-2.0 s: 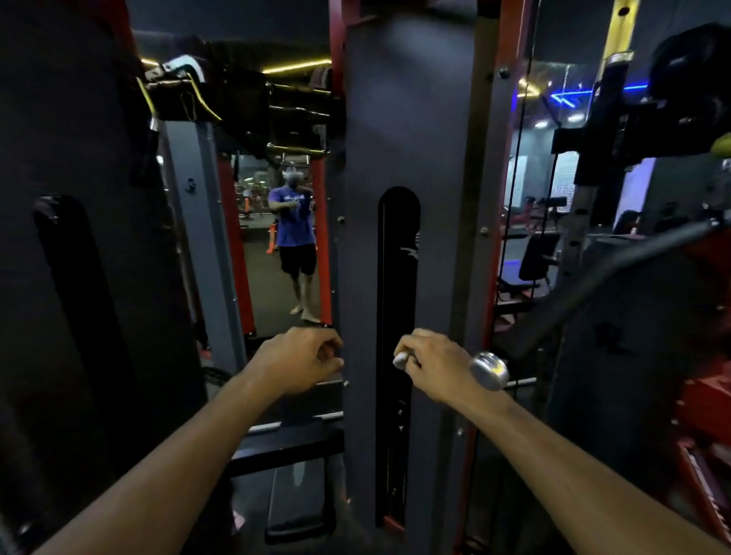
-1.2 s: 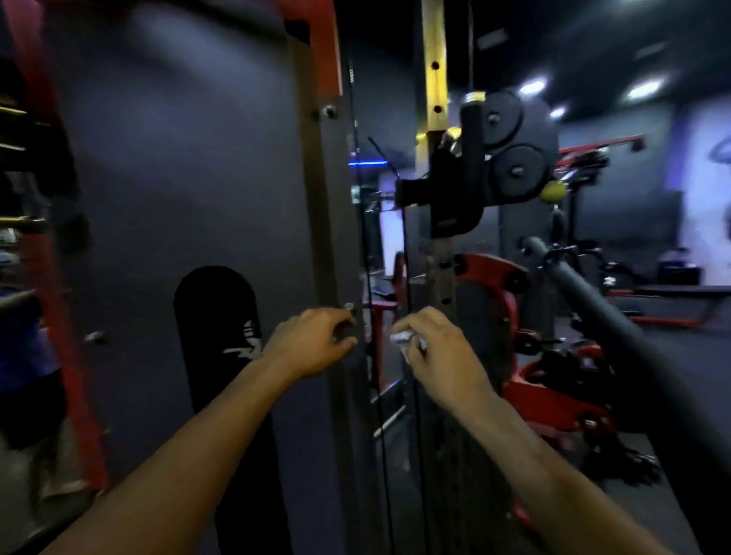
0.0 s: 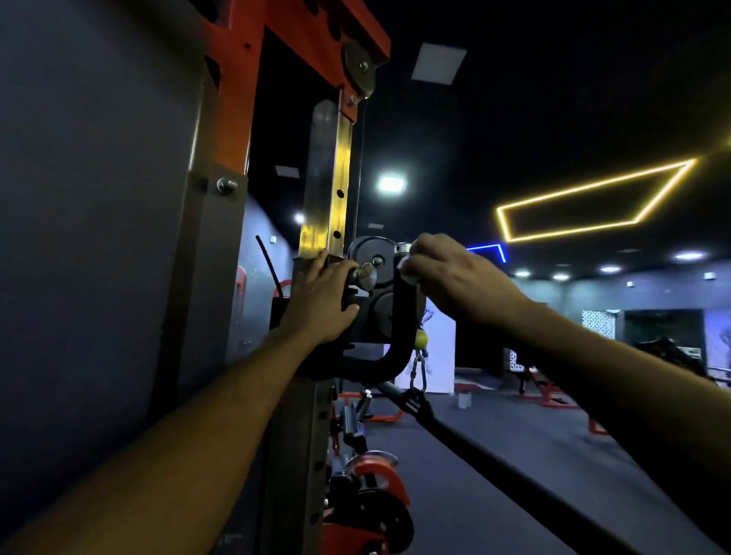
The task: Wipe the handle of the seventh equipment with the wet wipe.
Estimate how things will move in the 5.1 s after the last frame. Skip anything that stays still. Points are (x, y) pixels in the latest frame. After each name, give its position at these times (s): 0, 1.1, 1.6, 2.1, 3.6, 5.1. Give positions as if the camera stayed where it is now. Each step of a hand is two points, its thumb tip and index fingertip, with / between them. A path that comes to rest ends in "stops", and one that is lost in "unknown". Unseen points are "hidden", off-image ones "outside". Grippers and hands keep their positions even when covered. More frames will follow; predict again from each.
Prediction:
crumpled white wet wipe: (405, 269) (412, 240) (432, 273) (423, 275) (424, 286) hidden
right hand: (416, 276)/(411, 275) (414, 240)/(402, 245) (433, 275)/(416, 273) (416, 276)/(411, 276) (421, 286)/(417, 286) (395, 304)/(398, 298)

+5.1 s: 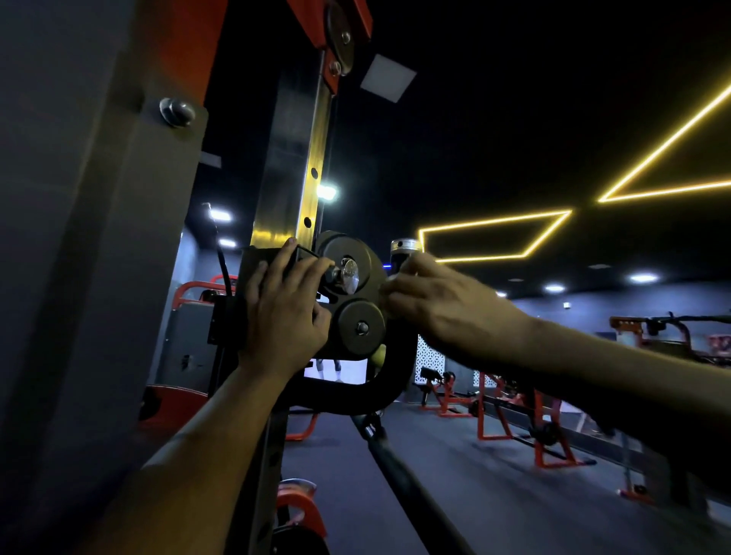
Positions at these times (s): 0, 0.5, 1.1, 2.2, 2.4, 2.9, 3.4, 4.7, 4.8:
crumpled white wet wipe: hidden hidden hidden hidden hidden (409, 281) (390, 252) (426, 342) (426, 345)
right hand: (399, 312)/(395, 305) (392, 320)/(391, 313) (394, 326)/(390, 316) (410, 347)/(391, 341) (399, 333)/(388, 327) (420, 281)/(410, 277) (399, 274)/(393, 272) (424, 348)/(420, 340) (425, 349)/(422, 341)

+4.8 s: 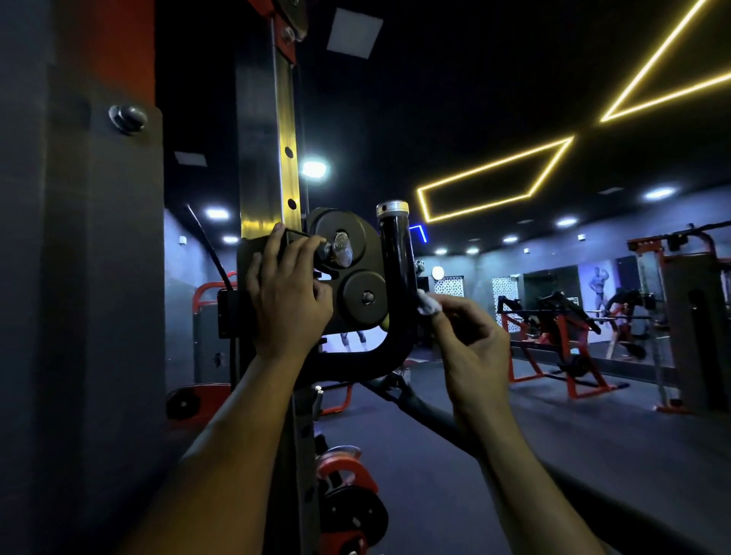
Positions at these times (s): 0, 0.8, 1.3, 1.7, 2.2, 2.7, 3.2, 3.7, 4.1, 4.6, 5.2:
crumpled white wet wipe: (427, 303) (426, 323) (416, 351) (415, 353) (420, 342) (424, 331) (424, 330) (391, 341) (378, 360) (359, 388) (345, 374)
left hand: (310, 286)/(312, 241) (313, 282)/(314, 239) (315, 281)/(312, 238) (317, 283)/(313, 240) (308, 261)/(316, 238) (298, 277)/(317, 237) (299, 300)/(295, 268) (306, 398)/(245, 387) (308, 402)/(251, 401) (306, 406)/(256, 407) (305, 408)/(262, 408)
right hand: (426, 307)/(423, 300) (422, 325)/(419, 316) (412, 348)/(408, 346) (412, 352)/(408, 346) (355, 370)/(337, 365) (425, 330)/(417, 324) (430, 344)/(423, 335) (407, 374)/(396, 362) (395, 381)/(391, 372) (365, 375)/(368, 383) (344, 368)/(341, 369)

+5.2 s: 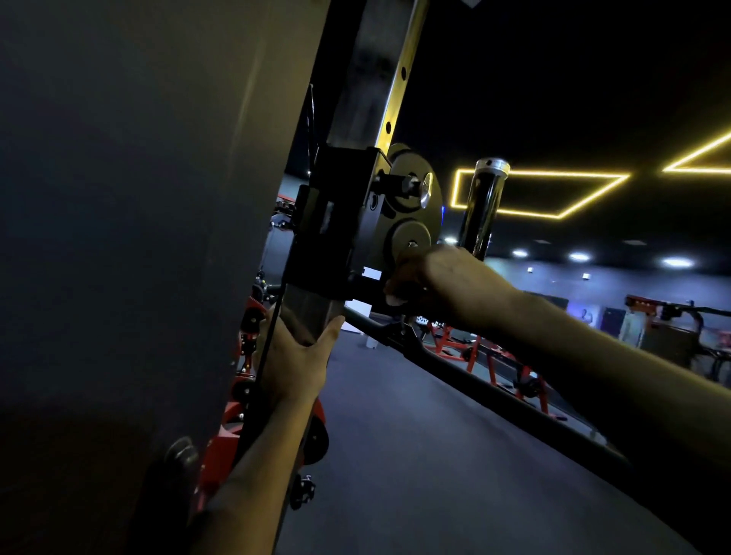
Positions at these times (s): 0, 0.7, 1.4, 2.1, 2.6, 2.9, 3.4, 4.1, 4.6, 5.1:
crumpled white wet wipe: (394, 300) (397, 300) (412, 303) (426, 305) (424, 291) (440, 319) (422, 322) (351, 304) (357, 285) (364, 267)
left hand: (342, 318)/(294, 306) (341, 319)/(288, 301) (341, 321)/(286, 301) (343, 323)/(286, 300) (343, 325)/(286, 302) (342, 324)/(287, 303) (337, 325)/(284, 301) (292, 323)/(301, 332) stops
right hand: (397, 294)/(391, 295) (400, 287)/(389, 293) (372, 315)/(376, 312) (422, 283)/(417, 277) (443, 304)/(432, 289) (456, 316)/(448, 307) (423, 325)/(426, 317) (351, 308)/(357, 305) (365, 299)/(370, 287) (375, 290)/(368, 274)

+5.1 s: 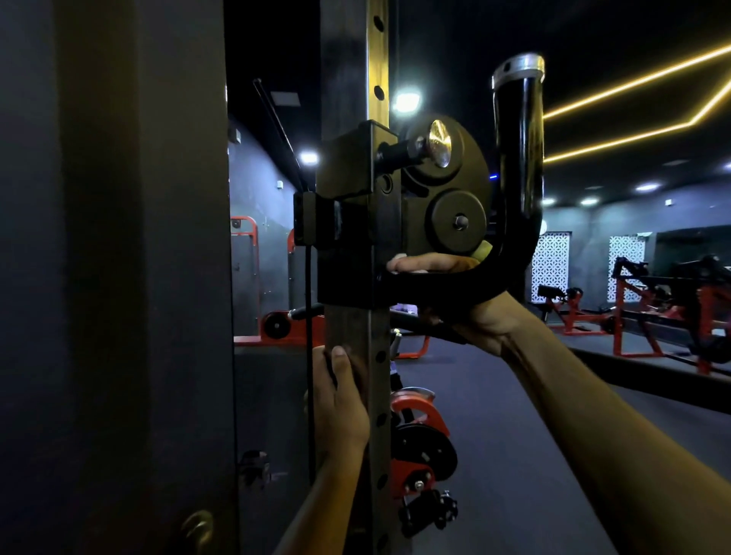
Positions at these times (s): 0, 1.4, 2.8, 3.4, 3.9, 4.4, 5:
crumpled white wet wipe: (394, 264) (462, 266) (478, 234) (539, 211) (507, 240) (494, 262) (508, 187)
left hand: (336, 352)/(353, 355) (340, 306)/(347, 316) (326, 306)/(352, 327) (324, 314)/(348, 324) stops
right hand: (417, 287)/(400, 271) (482, 267)/(469, 258) (498, 233)/(481, 221) (539, 241)/(533, 220) (515, 259)/(505, 247) (502, 274)/(498, 257) (523, 200)/(511, 188)

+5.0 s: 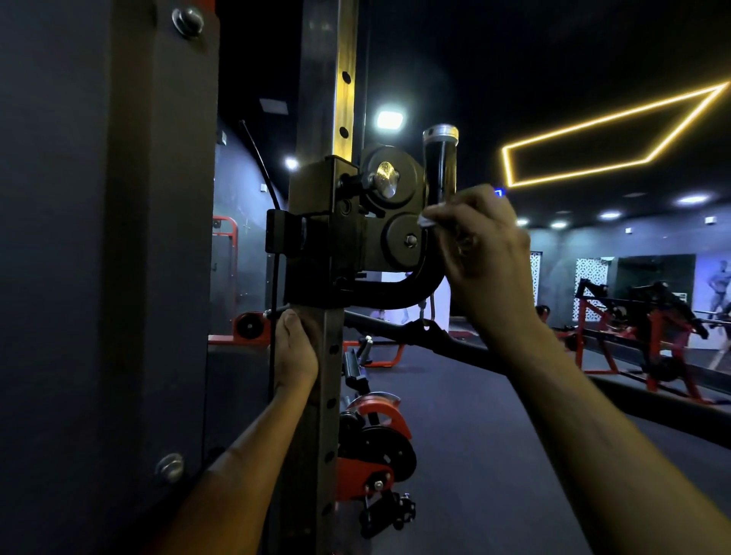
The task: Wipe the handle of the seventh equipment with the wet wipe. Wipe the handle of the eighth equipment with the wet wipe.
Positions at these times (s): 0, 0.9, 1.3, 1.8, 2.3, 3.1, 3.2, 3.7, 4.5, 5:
crumpled white wet wipe: (427, 220) (431, 284) (394, 314) (349, 311) (473, 361) outside outside hidden outside outside
left hand: (287, 313)/(307, 321) (288, 312)/(310, 326) (282, 315)/(310, 327) (281, 315)/(307, 322) (282, 319)/(293, 314) outside outside outside outside outside
right hand: (437, 230)/(429, 220) (441, 293)/(434, 283) (393, 320)/(397, 317) (353, 314)/(365, 301) (480, 369)/(488, 368) outside outside unknown

